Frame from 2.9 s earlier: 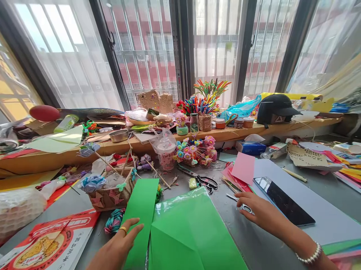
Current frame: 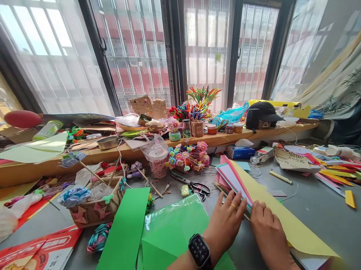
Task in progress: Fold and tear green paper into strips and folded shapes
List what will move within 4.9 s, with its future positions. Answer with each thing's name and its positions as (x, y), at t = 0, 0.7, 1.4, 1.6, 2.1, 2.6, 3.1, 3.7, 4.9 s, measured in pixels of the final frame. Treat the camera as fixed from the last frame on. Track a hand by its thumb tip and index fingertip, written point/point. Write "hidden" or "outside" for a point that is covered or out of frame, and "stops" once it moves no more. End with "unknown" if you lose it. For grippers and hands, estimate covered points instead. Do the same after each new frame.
stack of colored paper: (274, 210) (272, 215) (267, 212) (267, 213) (270, 206) (275, 209) stops
green paper sheet: (166, 251) (166, 251) (166, 251) (166, 251) (166, 251) (163, 257) (182, 248) (179, 248) (176, 257)
pink patterned ruler: hidden hidden hidden hidden (274, 147) (210, 197) (197, 206) (190, 210) (198, 213)
left hand: (243, 216)/(247, 200) (255, 201)/(260, 192) (255, 201)/(259, 192) (255, 201)/(259, 192) (265, 201)/(265, 189) outside/(203, 227) (192, 259)/(186, 218) (191, 252)/(180, 214) (179, 239)/(181, 216)

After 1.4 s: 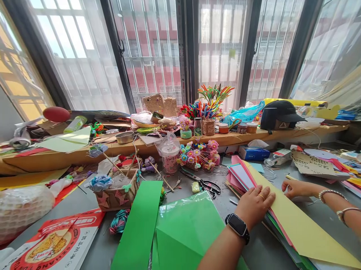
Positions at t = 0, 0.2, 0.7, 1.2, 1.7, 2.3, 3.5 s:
stack of colored paper: (285, 216) (284, 216) (289, 210) (294, 213) stops
green paper sheet: (178, 251) (178, 251) (178, 251) (177, 245) (195, 240) (192, 239) (188, 248)
pink patterned ruler: hidden hidden (295, 149) (224, 194) (210, 202) (202, 206) (210, 210)
left hand: (271, 203)/(275, 195) (271, 204)/(275, 195) (283, 205)/(283, 192) (223, 267)/(215, 223) (204, 251)/(199, 212) (203, 245)/(193, 208) (191, 232)/(193, 210)
right hand: (280, 190)/(284, 194) (284, 189)/(293, 196) (302, 160)/(302, 160) (236, 203)/(235, 206) (218, 208)/(219, 210) (209, 205)/(205, 208) (204, 215)/(199, 216)

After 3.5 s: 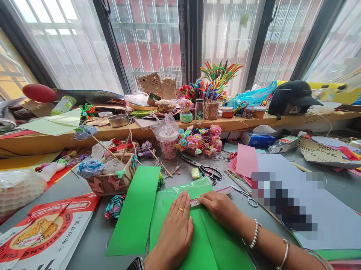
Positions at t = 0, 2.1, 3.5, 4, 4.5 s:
green paper sheet: (186, 234) (192, 239) (188, 236) (189, 235) (190, 250)
pink patterned ruler: (210, 197) (231, 230) (240, 254) (238, 252) (235, 250)
left hand: (189, 218)/(191, 197) outside/(219, 227) (192, 224)/(194, 201) (191, 222)/(194, 201) (186, 232)/(190, 210)
right hand: (203, 202)/(198, 203) (247, 242)/(233, 235) outside/(222, 269) unknown

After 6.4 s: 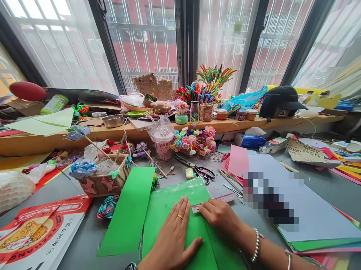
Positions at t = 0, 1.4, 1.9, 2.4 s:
pink patterned ruler: (213, 202) (236, 247) hidden hidden
left hand: (198, 239)/(195, 204) (191, 220)/(187, 194) (192, 221)/(185, 196) (195, 239)/(197, 206)
right hand: (202, 209)/(203, 215) (222, 258)/(217, 259) unknown

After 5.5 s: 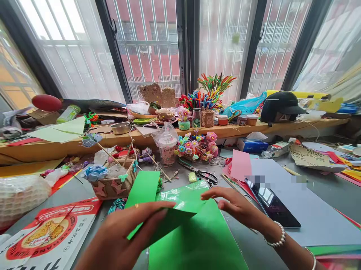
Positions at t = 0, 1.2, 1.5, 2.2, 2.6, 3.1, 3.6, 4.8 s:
green paper sheet: (169, 212) (184, 217) (183, 212) (197, 219) (193, 225) (196, 217) (197, 216) (197, 209)
left hand: (164, 208)/(171, 200) (174, 204)/(191, 203) (183, 206)/(191, 202) (174, 204)/(182, 207) (172, 218)/(179, 227) (167, 216)/(179, 223) (189, 182)/(191, 178) (185, 184)/(192, 186)
right hand: (211, 206)/(202, 199) (200, 208)/(204, 212) (179, 256)/(182, 192) (223, 200)/(229, 208) (227, 202)/(227, 190) (193, 182)/(194, 183) (193, 185)/(194, 190) (198, 184)/(195, 189)

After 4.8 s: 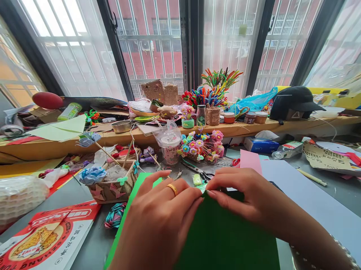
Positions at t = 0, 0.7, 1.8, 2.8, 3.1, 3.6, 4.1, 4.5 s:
green paper sheet: (212, 232) (215, 236) (221, 240) (207, 188) (200, 177) (207, 189) (204, 182) (199, 175)
left hand: (195, 197)/(204, 199) (200, 219)/(206, 211) (200, 214)/(207, 216) (158, 154)/(152, 151) (152, 154)/(147, 152) (146, 156)/(139, 154) stops
right hand: (210, 196)/(207, 202) (217, 207)/(216, 217) (229, 213)/(228, 220) (241, 142)/(234, 138) (241, 143)/(234, 138) (235, 145)/(230, 143) stops

